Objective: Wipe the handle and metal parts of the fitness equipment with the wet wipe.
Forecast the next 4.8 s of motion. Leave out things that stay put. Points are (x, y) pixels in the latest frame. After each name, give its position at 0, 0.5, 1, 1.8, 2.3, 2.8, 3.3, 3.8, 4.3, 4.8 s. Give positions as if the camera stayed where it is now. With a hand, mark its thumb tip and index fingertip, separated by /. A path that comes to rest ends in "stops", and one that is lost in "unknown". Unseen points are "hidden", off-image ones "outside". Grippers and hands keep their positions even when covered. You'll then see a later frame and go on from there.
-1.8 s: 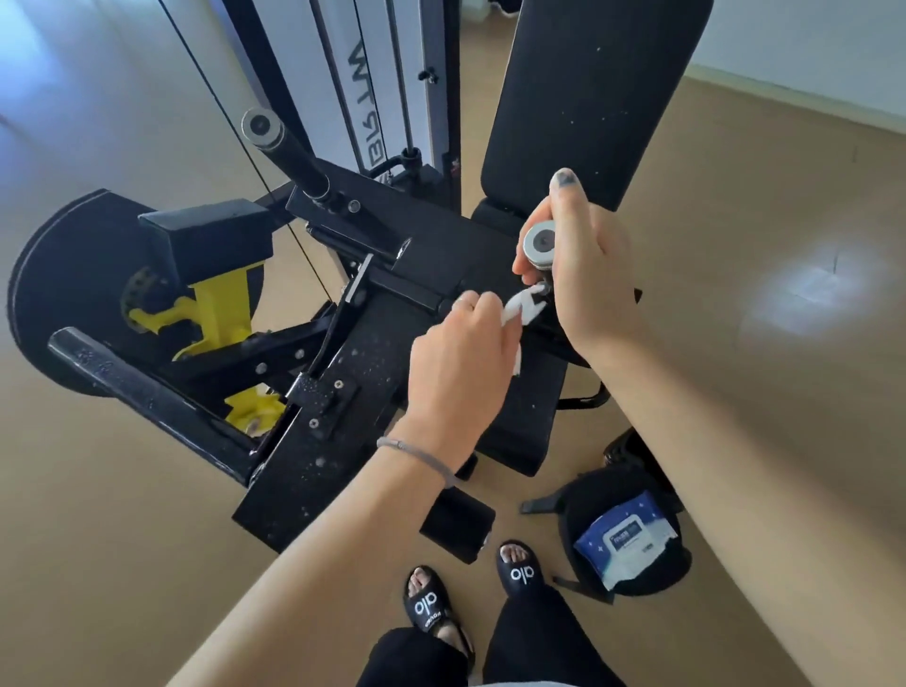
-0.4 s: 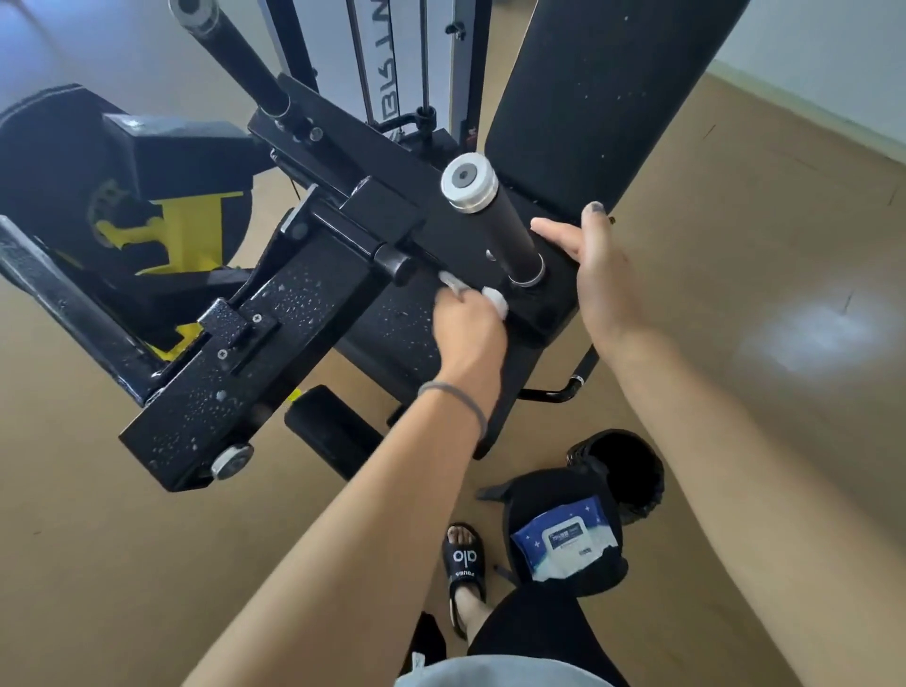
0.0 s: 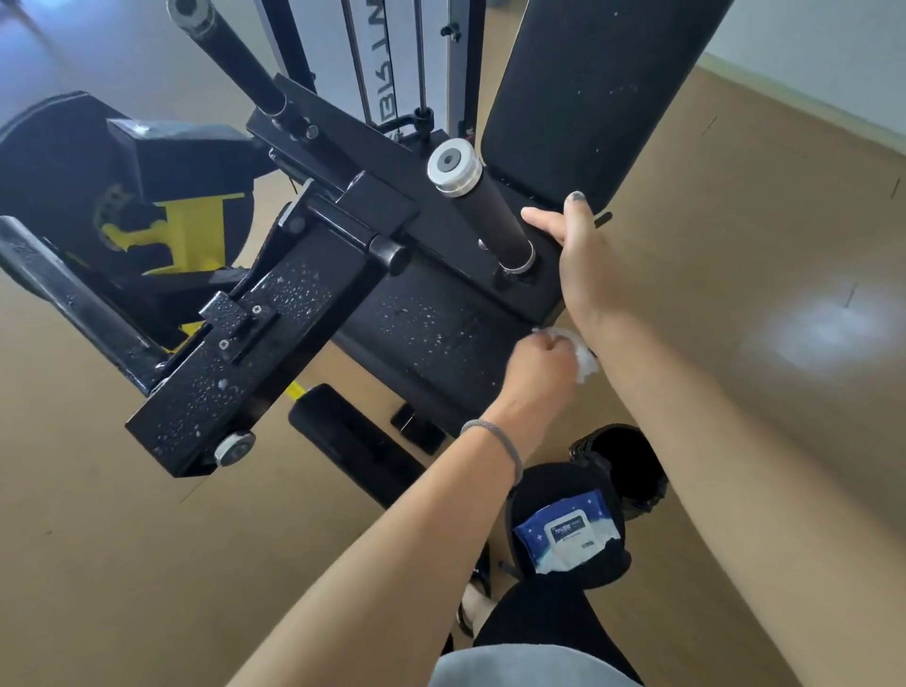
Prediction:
white wet wipe: (575, 351) (478, 248) (528, 275) (444, 277) (442, 274) (425, 261) (495, 311) (428, 267) (629, 299) (352, 289)
left hand: (553, 343)/(573, 348) (463, 249)/(479, 261) (494, 267)/(501, 267) (430, 283)/(445, 269) (424, 279)/(444, 283) (411, 260)/(423, 269) (487, 307)/(500, 319) (420, 274)/(417, 280) (580, 351)/(582, 346) (321, 276)/(332, 305)
right hand: (573, 197)/(514, 210) (575, 194)/(512, 210) (575, 200)/(520, 210) (573, 208)/(522, 207) (567, 209)/(517, 205) (566, 218)/(527, 205) (560, 223)/(522, 205) (564, 220)/(529, 206) (558, 214)/(524, 206) (403, 278)/(405, 269)

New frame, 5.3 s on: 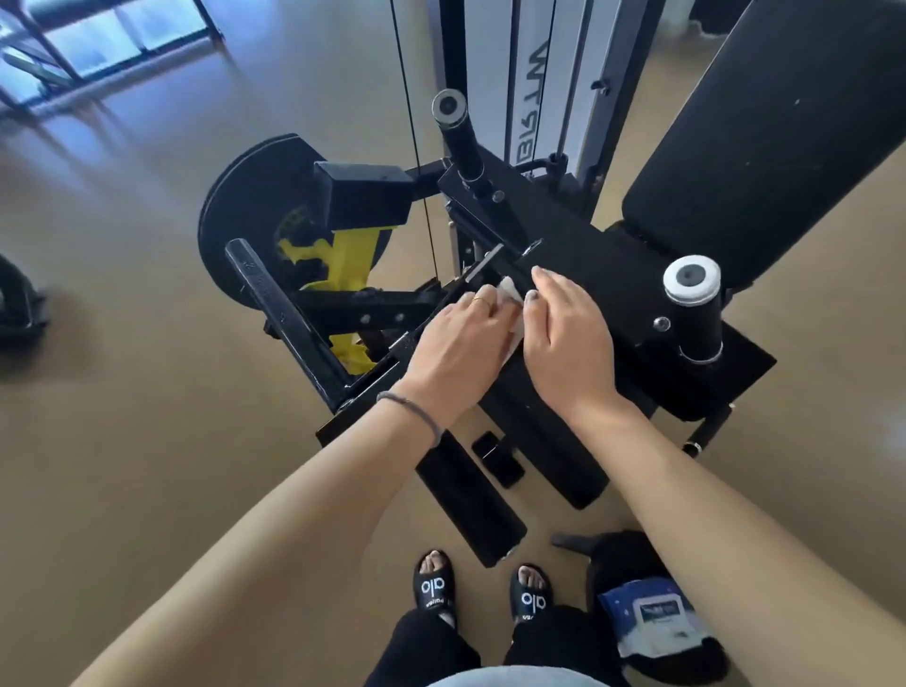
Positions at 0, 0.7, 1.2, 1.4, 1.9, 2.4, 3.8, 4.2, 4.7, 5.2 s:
white wet wipe: (511, 309) (475, 343) (477, 381) (472, 383) (392, 408) (383, 431) (426, 365) (368, 412) (383, 417) (415, 404)
left hand: (506, 335)/(512, 307) (440, 373)/(475, 329) (417, 428)/(465, 408) (417, 415)/(467, 388) (354, 420)/(381, 393) (356, 457)/(368, 424) (416, 378)/(425, 346) (351, 424)/(362, 406) (377, 433)/(390, 396) (408, 423)/(409, 385)

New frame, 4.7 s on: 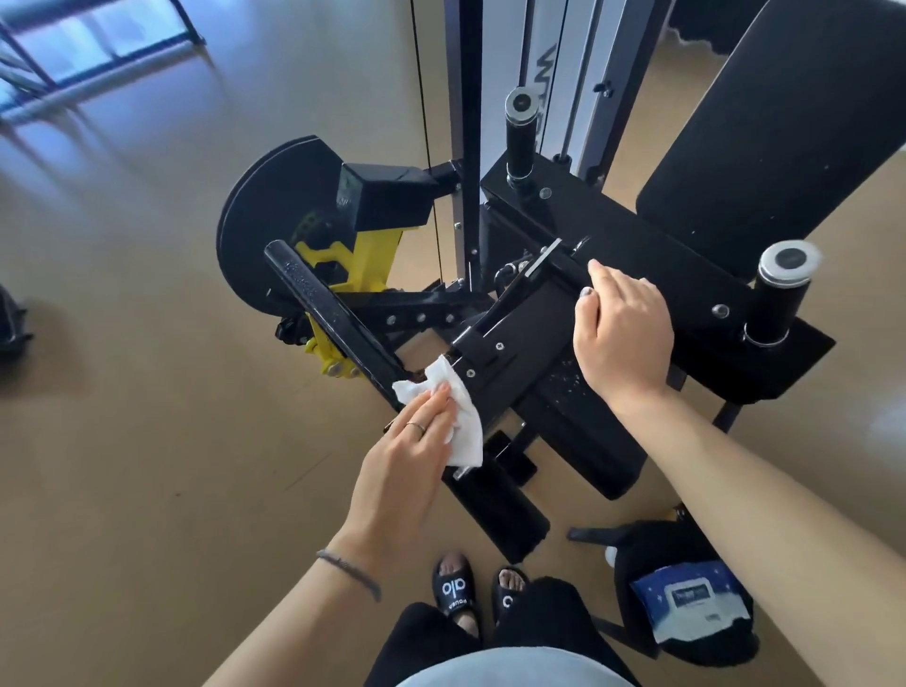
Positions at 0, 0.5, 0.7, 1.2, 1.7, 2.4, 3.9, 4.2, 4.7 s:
white wet wipe: (453, 411) (481, 398) (487, 399) (486, 401) (436, 426) (411, 435) (392, 360) (409, 390) (359, 335)
left hand: (449, 427)/(458, 391) (474, 417)/(475, 379) (478, 420)/(481, 382) (472, 425)/(494, 383) (436, 446)/(446, 414) (403, 451)/(409, 463) (370, 355)/(375, 350) (401, 394)/(405, 390) (402, 379)/(405, 375)
right hand: (598, 288)/(599, 265) (596, 290)/(601, 264) (597, 293)/(601, 264) (597, 295)/(601, 261) (498, 379)/(505, 337) (487, 376)/(538, 359) (469, 368)/(524, 358) (468, 370)/(524, 361) (448, 328)/(497, 320)

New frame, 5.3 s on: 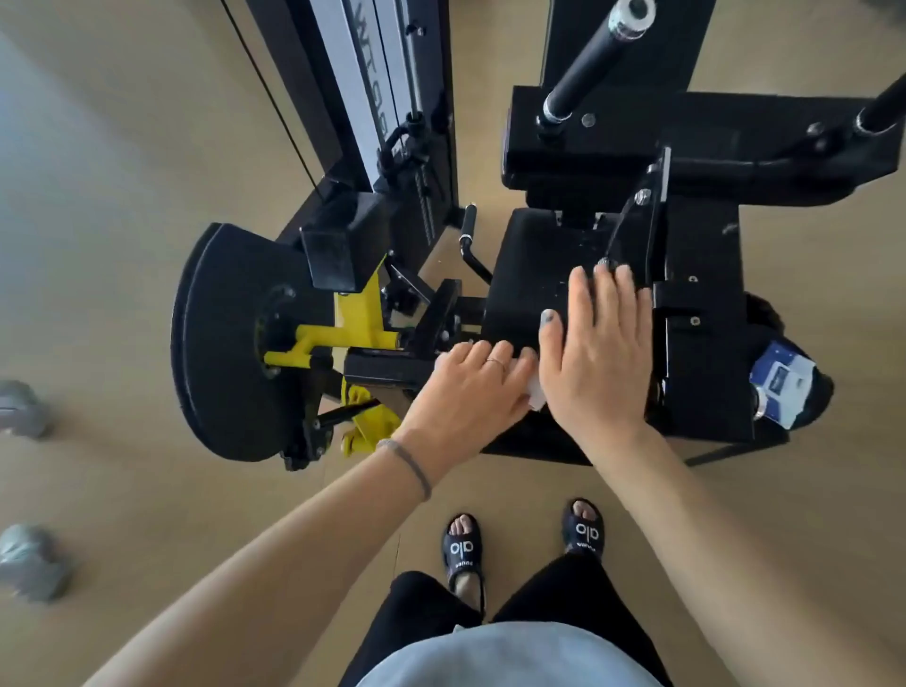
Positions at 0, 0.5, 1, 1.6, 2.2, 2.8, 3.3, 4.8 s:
white wet wipe: (535, 391) (443, 379) (410, 369) (518, 382) (419, 364) (282, 246) (363, 214) (302, 211)
left hand: (527, 391)/(519, 349) (423, 393)/(434, 347) (397, 382)/(404, 346) (504, 390)/(501, 359) (418, 368)/(426, 350) (277, 246)/(291, 248) (357, 218)/(372, 207) (295, 224)/(313, 232)
right hand: (561, 308)/(590, 270) (520, 336)/(521, 370) (519, 329)/(527, 388) (722, 247)/(717, 233) (488, 279)/(481, 333) (370, 224)/(368, 245) (358, 185)/(351, 197) (370, 190)/(374, 205)

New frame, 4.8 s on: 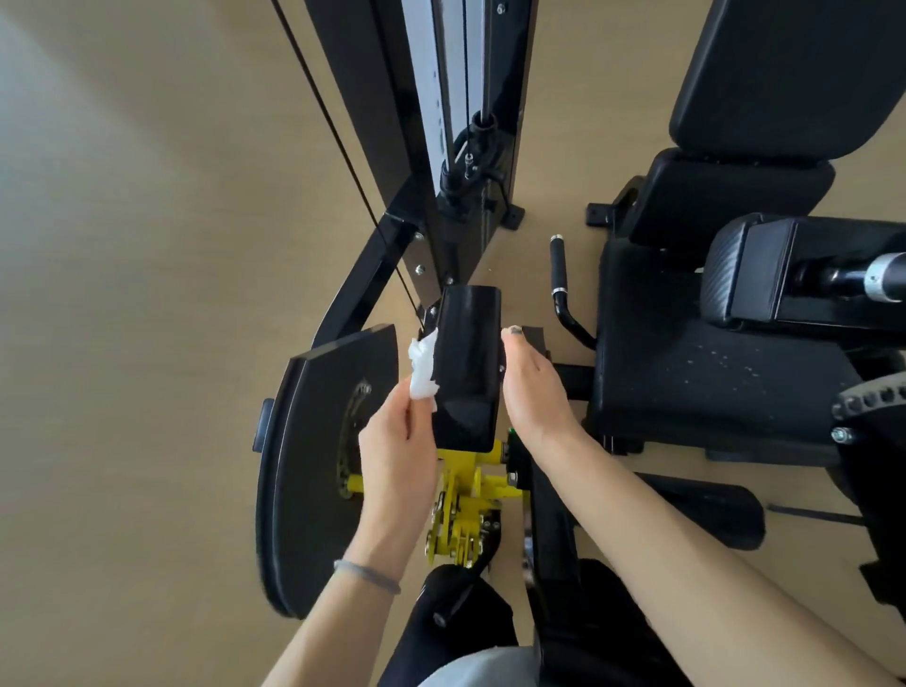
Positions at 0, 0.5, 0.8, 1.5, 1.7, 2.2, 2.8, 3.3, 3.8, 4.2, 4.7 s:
white wet wipe: (423, 365) (469, 411) (497, 403) (494, 347) (493, 334) (582, 492) (553, 471) (543, 511) (530, 444) (530, 465) (527, 428)
left hand: (417, 389)/(438, 394) (466, 434)/(467, 435) (483, 420)/(497, 417) (503, 312)/(504, 288) (525, 383)/(520, 362) (580, 482)/(569, 480) (551, 496)/(562, 471) (535, 496)/(531, 475) (562, 521)/(559, 520) (516, 498)/(520, 505) (510, 456)/(515, 465)
right hand: (513, 328)/(501, 325) (533, 337)/(516, 345) (556, 339)/(535, 345) (629, 336)/(592, 351) (623, 336)/(589, 349) (620, 376)/(598, 395) (575, 514)/(544, 499) (561, 539)/(548, 538) (547, 466)/(528, 445) (555, 490)/(532, 472) (543, 443)/(525, 435)

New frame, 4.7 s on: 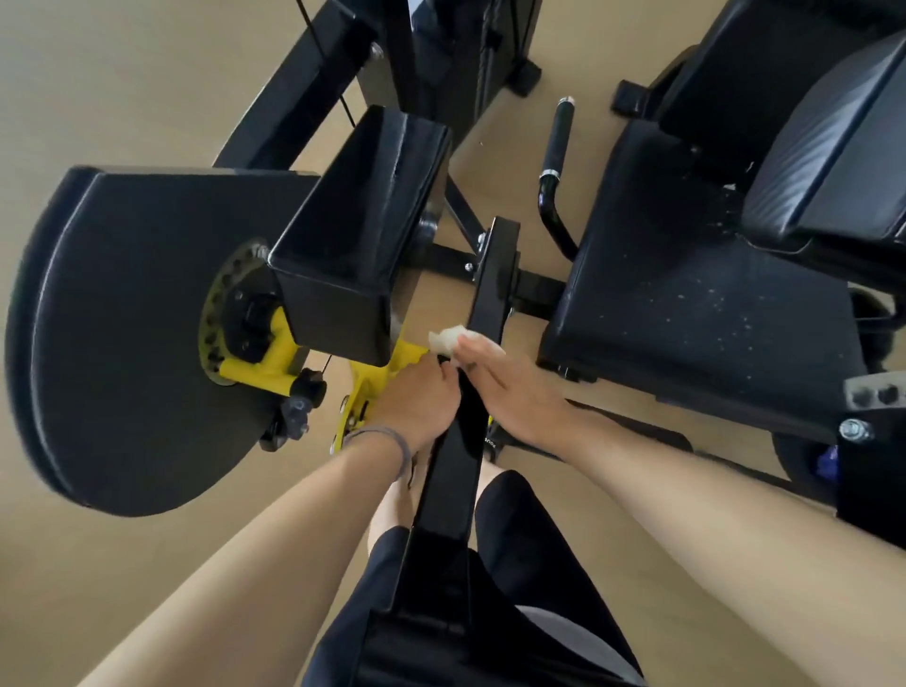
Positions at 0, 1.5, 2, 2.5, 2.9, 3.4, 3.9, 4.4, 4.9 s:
white wet wipe: (460, 341) (491, 221) (472, 318) (431, 453) (439, 481) (407, 462) (271, 447) (334, 379) (364, 394)
left hand: (432, 371)/(437, 382) (461, 345)/(448, 366) (450, 376)/(442, 389) (405, 434)/(425, 406) (426, 474)/(431, 445) (379, 447)/(383, 422) (258, 403)/(279, 382) (321, 361)/(325, 352) (358, 367)/(349, 371)
right hand: (474, 363)/(456, 348) (491, 227)/(497, 228) (464, 342)/(460, 360) (423, 426)/(410, 459) (421, 429)/(429, 484) (397, 411)/(387, 447) (229, 397)/(247, 401) (383, 442)/(356, 443) (398, 380)/(382, 384)

